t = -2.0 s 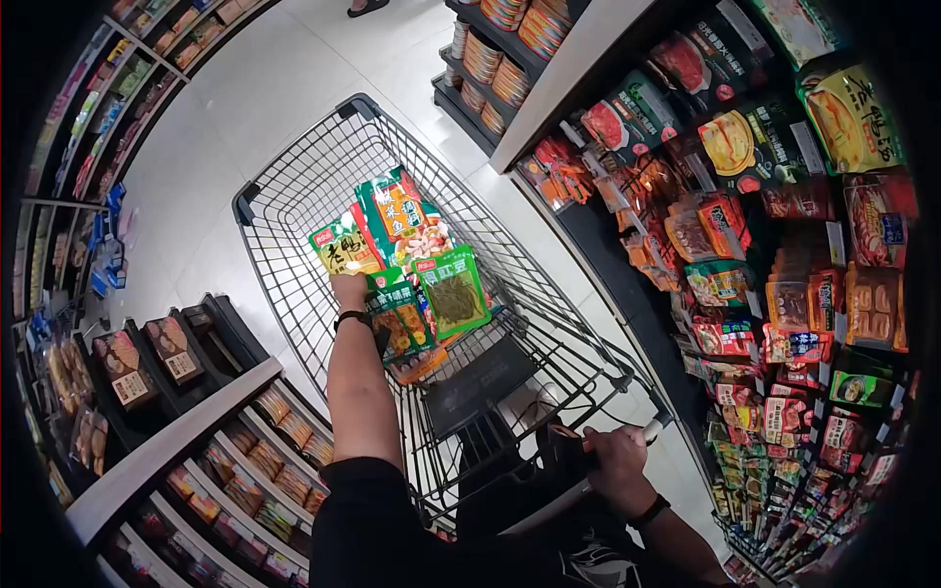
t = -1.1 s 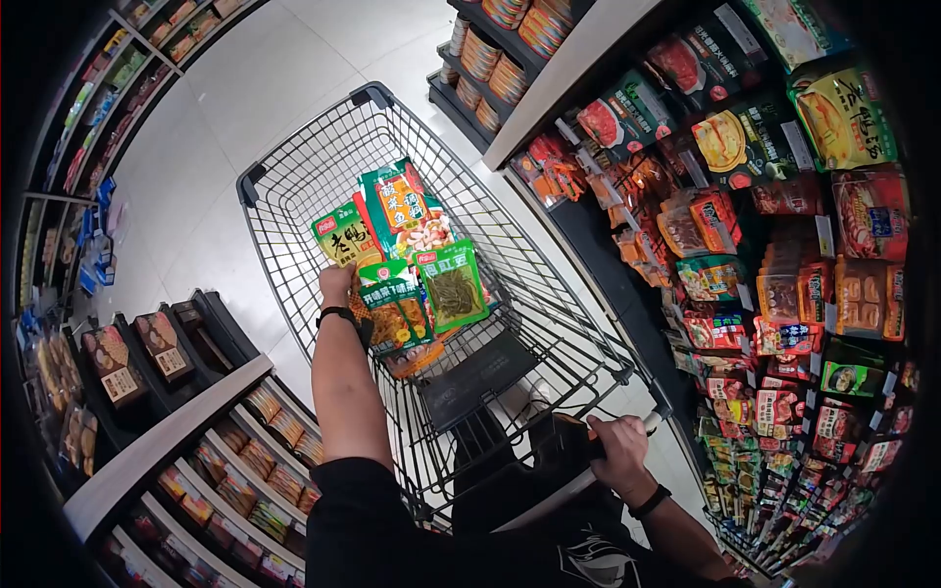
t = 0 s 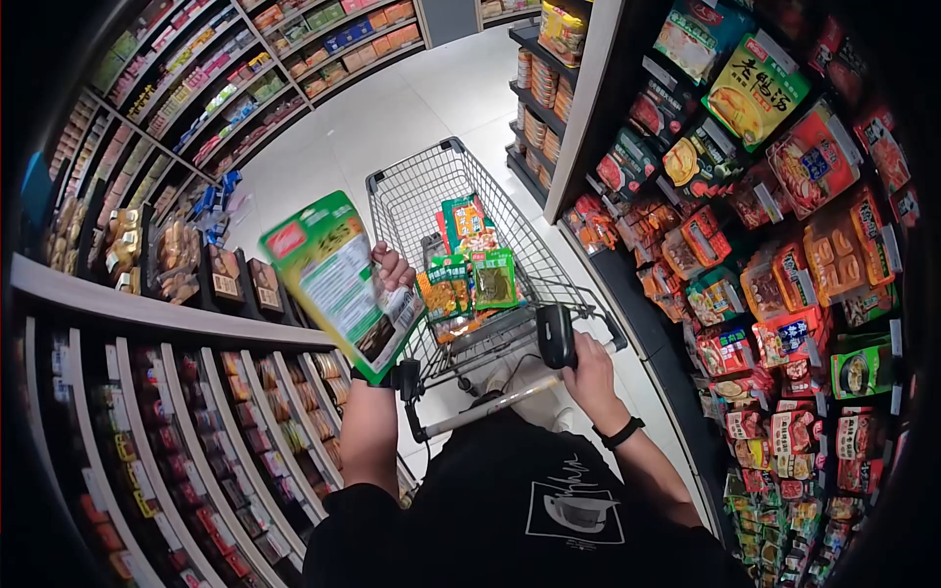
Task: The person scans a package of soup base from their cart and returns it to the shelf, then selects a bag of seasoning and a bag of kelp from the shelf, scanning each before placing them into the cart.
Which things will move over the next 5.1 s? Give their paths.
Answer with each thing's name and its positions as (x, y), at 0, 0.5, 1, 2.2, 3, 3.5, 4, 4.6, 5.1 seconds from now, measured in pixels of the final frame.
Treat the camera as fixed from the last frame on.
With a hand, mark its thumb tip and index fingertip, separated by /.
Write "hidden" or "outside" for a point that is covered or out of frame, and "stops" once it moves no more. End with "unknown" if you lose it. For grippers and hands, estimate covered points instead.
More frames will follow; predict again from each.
green and yellow soup base pouch: (341, 287) (498, 360) (538, 372) (699, 373) (663, 325) (605, 265) (609, 232) (710, 178) (766, 132)
black barcode scanner: (554, 335) (611, 409) (622, 423) (716, 376) (694, 343) (660, 283) (654, 260) (726, 226) (772, 212)
left hand: (365, 258)/(380, 251) (503, 327)/(510, 327) (539, 329)/(543, 338) (653, 358)/(646, 350) (604, 338)/(611, 323) (549, 277)/(560, 266) (581, 276)/(561, 240) (673, 209)/(648, 184) (736, 141)/(713, 116)
right hand: (565, 366)/(568, 332) (611, 444)/(605, 422) (619, 457)/(615, 440) (697, 394)/(703, 379) (672, 375)/(676, 357) (636, 315)/(641, 292) (632, 289)/(637, 274) (719, 246)/(711, 227) (769, 223)/(761, 209)

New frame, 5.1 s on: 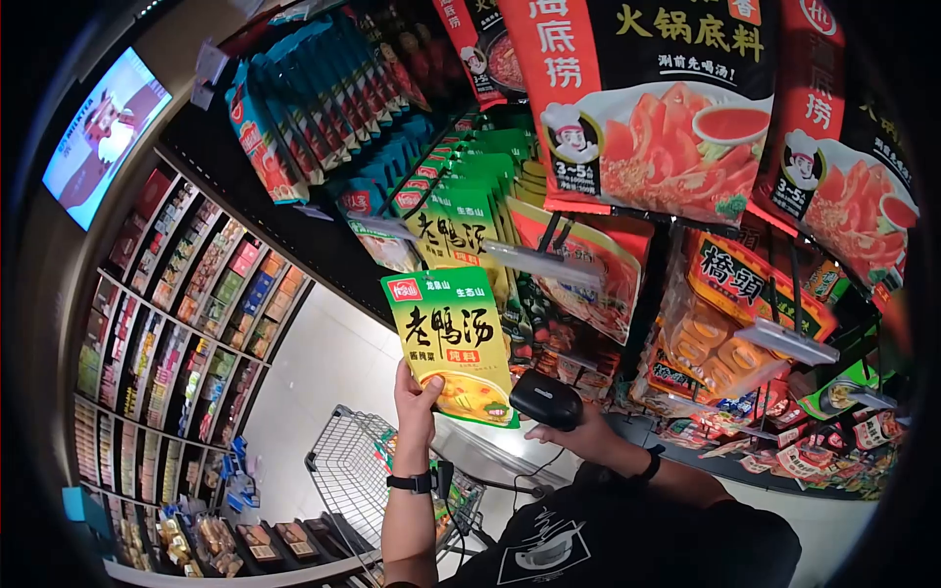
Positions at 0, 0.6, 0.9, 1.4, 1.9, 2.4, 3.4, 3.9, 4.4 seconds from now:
green and yellow soup base pouch: (453, 345) (442, 285) (446, 273) (454, 270) (453, 268) (457, 260) stops
black barcode scanner: (547, 401) (552, 385) (548, 387) (552, 385) (556, 391) (539, 413) (453, 546) (474, 558) (555, 564)
wire shopping cart: (375, 478) (375, 478) (375, 478) (375, 478) (375, 478) (375, 478) (375, 478) (375, 478) (401, 504)
left hand: (440, 375)/(420, 347) (429, 325)/(409, 292) (431, 310)/(410, 284) (436, 302)/(419, 279) (438, 289)/(425, 274) (416, 434)/(407, 423) (429, 581)/(417, 568) (422, 580)/(408, 566) (465, 585)/(460, 577)
right hand: (534, 436)/(529, 410) (545, 417)/(539, 394) (543, 418)/(539, 393) (547, 415)/(544, 392) (551, 420)/(547, 395) (535, 442)/(531, 423) (460, 565)/(469, 554) (476, 578)/(487, 567) (552, 587)/(560, 575)

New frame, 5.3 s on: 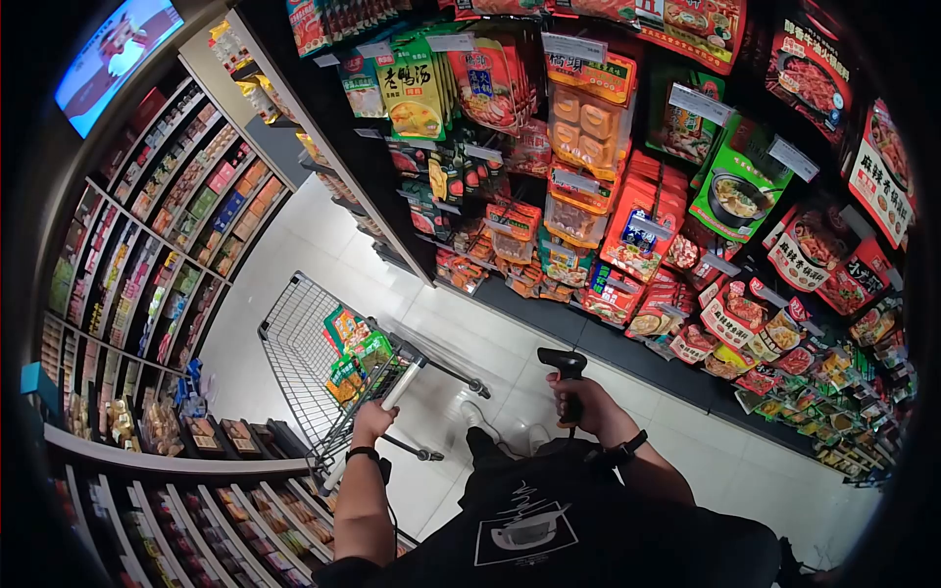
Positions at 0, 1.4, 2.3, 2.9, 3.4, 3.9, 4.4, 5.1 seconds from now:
black barcode scanner: (563, 367) (557, 353) (538, 347) (524, 343) (513, 338) (511, 334) (509, 331) (526, 337)
wire shopping cart: (343, 360) (340, 367) (337, 367) (324, 365) stops
left hand: (398, 410)/(389, 411) (386, 422)/(381, 424) (389, 422)/(384, 425) (391, 425)/(377, 410) (387, 420)/(383, 424) (386, 420)/(382, 422) (387, 421)/(383, 424) (379, 418)/(374, 417)
right hand: (554, 385)/(552, 381) (547, 369)/(541, 364) (528, 365)/(523, 361) (517, 356)/(513, 354) (507, 353)/(502, 350) (505, 348)/(501, 346) (503, 345)/(499, 341) (521, 352)/(517, 349)

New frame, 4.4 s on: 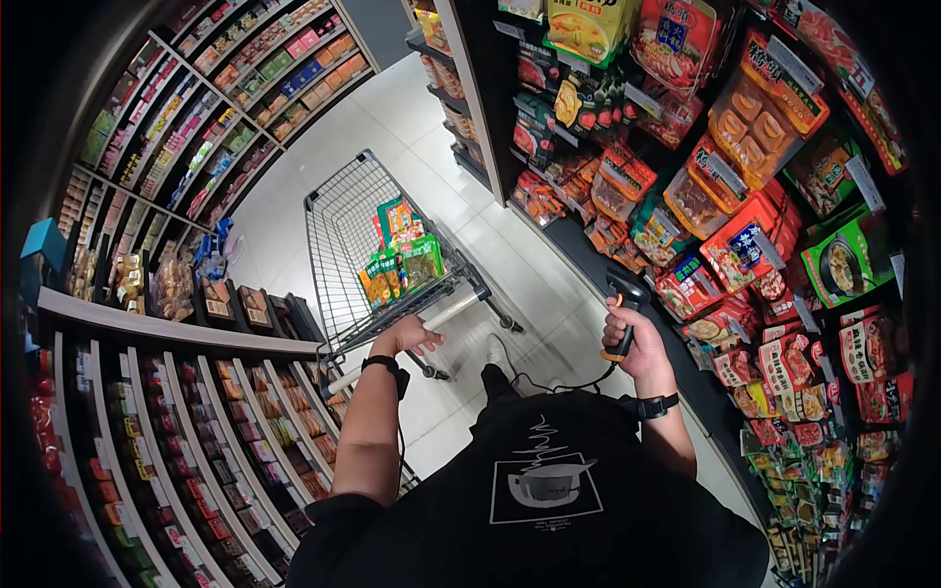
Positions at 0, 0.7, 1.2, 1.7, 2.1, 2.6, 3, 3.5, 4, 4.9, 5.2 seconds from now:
black barcode scanner: (626, 294) (640, 307) (632, 320) (567, 320) (547, 331) (545, 327) (552, 321) (542, 309) (549, 315) (556, 319) (550, 312)
wire shopping cart: (387, 256) (391, 259) (405, 279) (428, 308) (448, 321) (421, 326) (422, 321) (409, 312) (410, 296) (411, 287) (412, 287)
small green and orange pickle packet: (381, 282) (381, 282) (381, 282) (381, 282) (381, 282) (381, 282) (381, 282) (381, 282) (416, 335) (420, 333) (422, 318)
left hand: (444, 340)/(435, 341) (435, 334)/(427, 330) (459, 355)/(454, 353) (505, 393)/(487, 389) (522, 418)/(509, 418) (525, 418)/(513, 415) (522, 419)/(510, 404) (398, 359)/(400, 363) (424, 348)/(421, 349) (423, 329)/(403, 333) (417, 312)/(416, 317)
right hand: (616, 306)/(611, 300) (631, 320)/(625, 315) (623, 337)/(616, 330) (565, 344)/(573, 326) (556, 355)/(560, 334) (554, 349)/(556, 328) (550, 343)/(558, 328) (546, 334)/(553, 315) (554, 338)/(556, 314) (552, 332)/(559, 318) (551, 330)/(555, 314)

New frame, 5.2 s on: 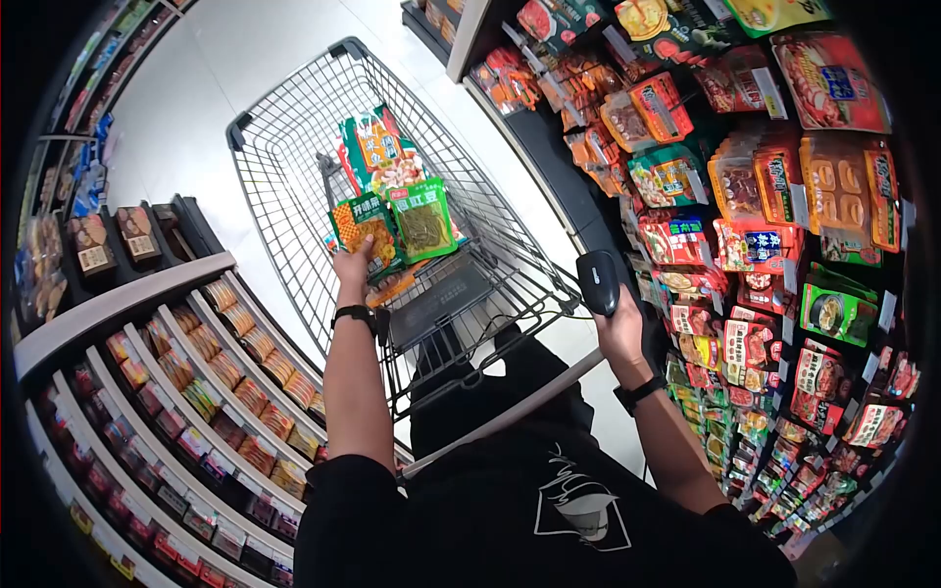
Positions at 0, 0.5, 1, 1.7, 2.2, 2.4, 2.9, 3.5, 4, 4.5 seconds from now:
black barcode scanner: (598, 282) (594, 276) (601, 279) (606, 273) (600, 271) (599, 270) (600, 264) (628, 328) (625, 416) (606, 471)
wire shopping cart: (404, 228) (421, 252) (477, 269) (511, 266) (444, 278) (428, 270) (396, 264) (405, 261) (476, 312) (529, 338)
small green and orange pickle packet: (365, 231) (336, 255) (394, 262) stops
left hand: (372, 235)/(367, 239) (348, 273)/(329, 267) (384, 274)/(366, 266) (527, 352)/(502, 308) (525, 352)/(498, 307) (535, 360)/(505, 314) (477, 429)/(465, 414) (517, 406)/(510, 372) (521, 380)/(515, 364) (527, 372)/(514, 364)
right hand: (598, 305)/(605, 287) (595, 308)/(607, 289) (601, 312)/(614, 290) (603, 307)/(615, 290) (599, 305)/(610, 284) (598, 301)/(611, 286) (593, 287)/(607, 274) (616, 325)/(616, 334) (617, 414)/(614, 420) (604, 465)/(601, 468)

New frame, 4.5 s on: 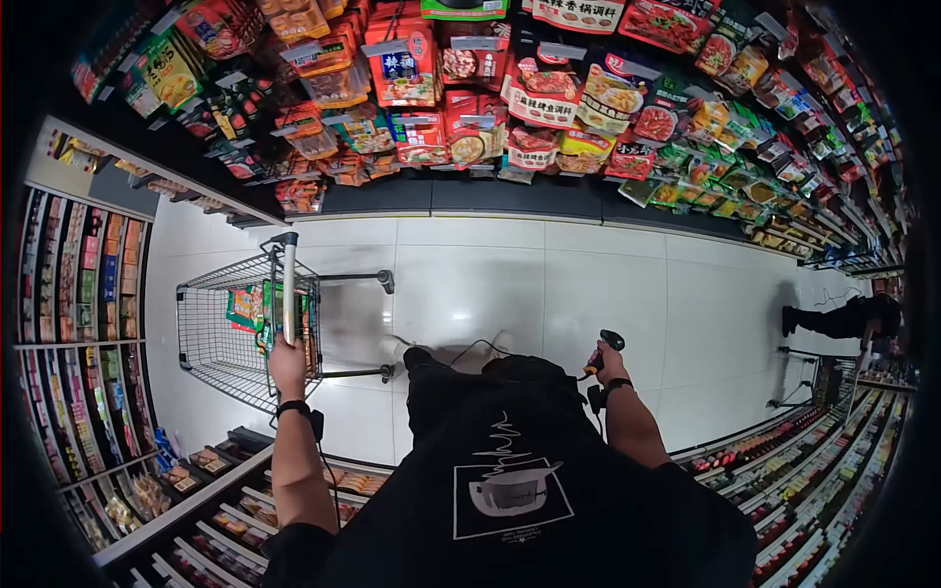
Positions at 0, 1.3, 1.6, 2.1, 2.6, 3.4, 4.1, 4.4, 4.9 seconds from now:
wire shopping cart: (257, 323) (250, 340) (250, 338) (250, 335) (246, 340) stops

